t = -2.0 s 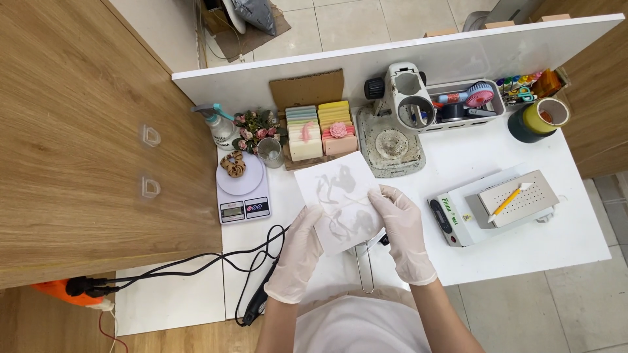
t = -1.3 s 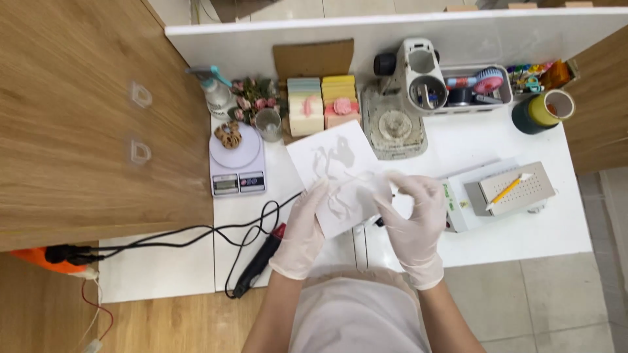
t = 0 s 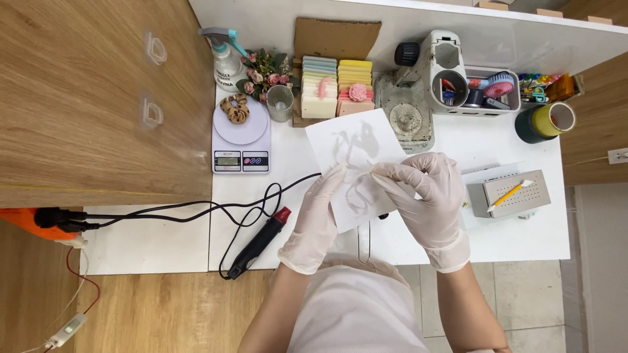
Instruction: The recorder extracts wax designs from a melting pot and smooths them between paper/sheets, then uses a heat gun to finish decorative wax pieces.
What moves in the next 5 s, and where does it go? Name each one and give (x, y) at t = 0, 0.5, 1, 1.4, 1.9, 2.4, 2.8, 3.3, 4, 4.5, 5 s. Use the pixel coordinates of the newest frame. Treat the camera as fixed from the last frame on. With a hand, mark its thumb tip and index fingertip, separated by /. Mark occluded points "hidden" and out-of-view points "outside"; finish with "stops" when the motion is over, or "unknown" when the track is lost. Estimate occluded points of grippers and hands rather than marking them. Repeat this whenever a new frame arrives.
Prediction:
white wax-stained paper sheet: (357, 165) (356, 160) (362, 173) (359, 180) (366, 214) (361, 247) (361, 254) (356, 261) (349, 253) stops
thin white wick string: (365, 173) (357, 167) (379, 174) (373, 180) hidden hidden hidden hidden hidden hidden hidden
left hand: (337, 173)/(348, 165) (347, 175)/(355, 165) (349, 179)/(356, 172) (343, 187)/(352, 179) (335, 198)/(352, 190) (339, 230)/(347, 227) (348, 234)/(349, 233) (348, 231)/(350, 234) (347, 238)/(344, 234) (355, 235)/(353, 230) (347, 235)/(345, 235)
right hand: (374, 179)/(383, 168) (368, 178)/(372, 162) (404, 166)/(397, 151) (392, 174)/(384, 169) (397, 193)/(385, 191) (374, 216)/(368, 216) (365, 231)/(368, 223) (364, 239)/(368, 233) (370, 229)/(372, 227) (367, 227)/(370, 226) (365, 224)/(364, 221)

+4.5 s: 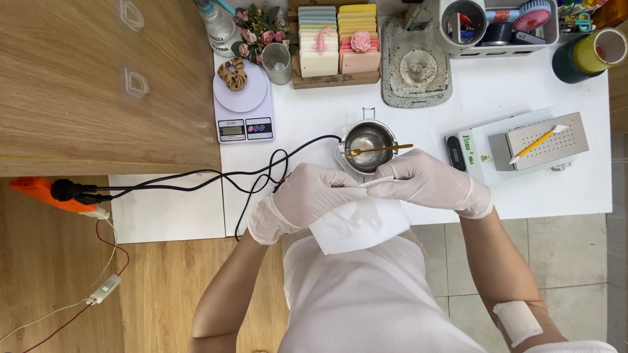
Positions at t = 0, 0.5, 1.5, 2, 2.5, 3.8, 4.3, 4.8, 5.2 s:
white wax-stained paper sheet: (359, 220) (362, 217) (369, 175) (380, 152) (361, 134) (359, 186) (405, 205) (470, 229) (452, 228)
left hand: (360, 201)/(360, 196) (352, 201)/(352, 201) (366, 154)/(355, 165) (348, 217)/(266, 157) unknown
right hand: (375, 192)/(380, 190) (374, 188)/(374, 185) (379, 154)/(378, 164) (398, 134)/(393, 145) (393, 119)/(385, 130) (364, 181)/(369, 180) unknown

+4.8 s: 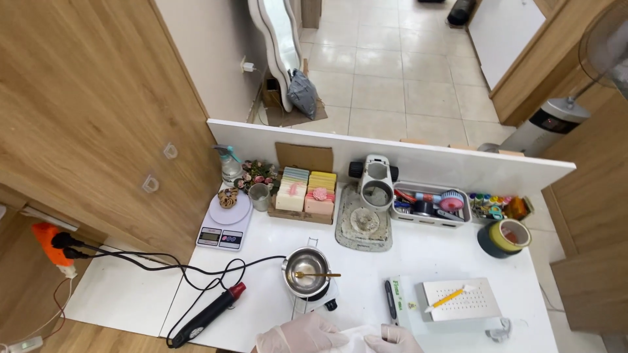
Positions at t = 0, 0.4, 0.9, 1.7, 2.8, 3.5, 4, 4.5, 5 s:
white wax-stained paper sheet: (359, 340) (357, 348) (349, 347) (299, 295) (288, 289) (286, 278) (290, 267) (290, 262) (311, 298)
left hand: (340, 339)/(340, 343) (354, 341)/(353, 345) (350, 325)/(343, 329) (295, 288)/(307, 292) (281, 273)/(318, 277) (266, 263)/(314, 270) (276, 259)/(307, 251) (276, 256)/(297, 237) (274, 263)/(306, 274)

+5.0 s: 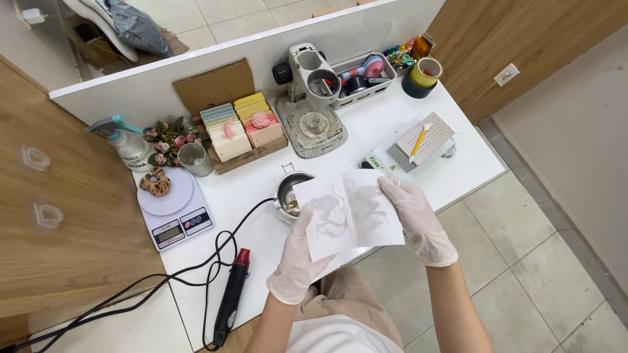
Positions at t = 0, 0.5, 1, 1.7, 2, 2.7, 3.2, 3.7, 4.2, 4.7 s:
white wax-stained paper sheet: (348, 213) (338, 201) (353, 204) (379, 189) (355, 187) (369, 178) (402, 184) (412, 189) (443, 154) (435, 153)
thin white wick string: (350, 211) (345, 191) (365, 189) (450, 177) (460, 153) (434, 66) (394, 58) (386, 67) hidden hidden
left hand: (299, 205)/(333, 196) (315, 201)/(330, 189) (358, 224)/(354, 198) (362, 185)/(375, 176) (362, 199)/(353, 175) (356, 179)/(356, 171) (389, 188)/(377, 184) (408, 193)/(393, 190) (432, 167)/(421, 158) (412, 161)/(419, 150)
right hand: (382, 179)/(373, 189) (405, 188)/(402, 181) (372, 200)/(376, 198) (458, 176)/(453, 179) (467, 151)/(467, 154) (437, 69)/(442, 68) (399, 60)/(399, 53) (389, 67)/(390, 65) (415, 47)/(408, 53) (422, 130)/(419, 137)

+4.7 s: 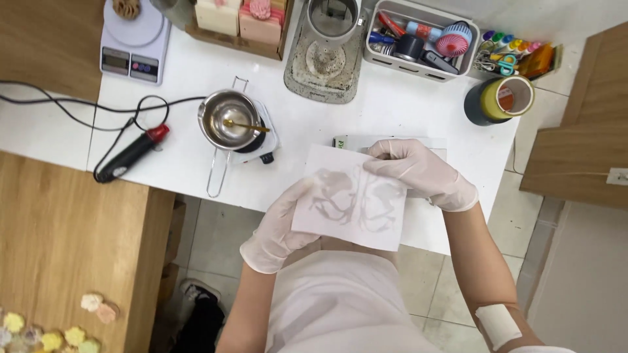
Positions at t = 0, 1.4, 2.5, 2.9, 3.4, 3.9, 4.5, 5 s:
white wax-stained paper sheet: (353, 198) (293, 220) (417, 112) (329, 204) (251, 238) (282, 246) (203, 224) (112, 215)
left hand: (313, 184)/(343, 181) (274, 204)/(286, 210) (317, 173)/(325, 168) (317, 197)/(311, 163) (254, 226)/(269, 220) (273, 251)/(281, 247) (216, 235)/(209, 213) (120, 222)/(110, 209)
right hand: (370, 164)/(367, 169) (340, 194)/(326, 182) (439, 112)/(435, 110) (345, 176)/(341, 177) (299, 217)/(295, 210) (289, 218)/(289, 215) (270, 211)/(267, 215) (168, 198)/(170, 195)

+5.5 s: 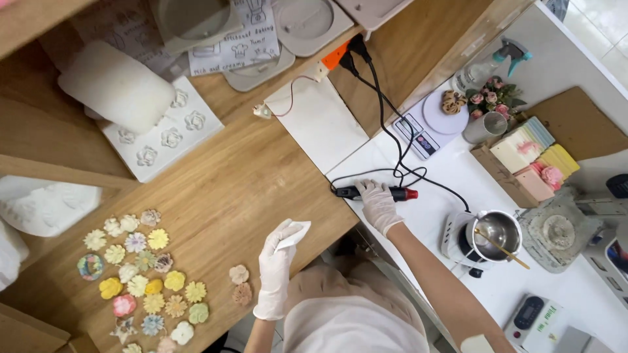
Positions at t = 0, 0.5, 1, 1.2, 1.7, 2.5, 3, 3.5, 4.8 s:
white wax-stained paper sheet: (293, 235) (291, 248) (286, 270) (282, 269) (283, 269) (281, 263) (267, 271) (265, 261) (314, 227)
black heat gun with red nozzle: (376, 193) (360, 190) (375, 184) (367, 193) (393, 186) (378, 145) (368, 150) (362, 155) (363, 146)
left hand: (294, 241)/(300, 229) (286, 255)/(291, 242) (279, 274)/(283, 261) (276, 272)/(281, 259) (272, 270)/(279, 258) (272, 265)/(278, 251) (261, 275)/(263, 261) (258, 265)/(260, 251) (301, 221)/(310, 213)
right hand: (366, 206)/(357, 178) (357, 199)/(357, 184) (382, 160)/(379, 157) (364, 186)/(365, 176) (418, 178)/(414, 173) (374, 144)/(387, 138) (358, 153)/(371, 145) (348, 168)/(356, 147) (373, 148)/(381, 142)

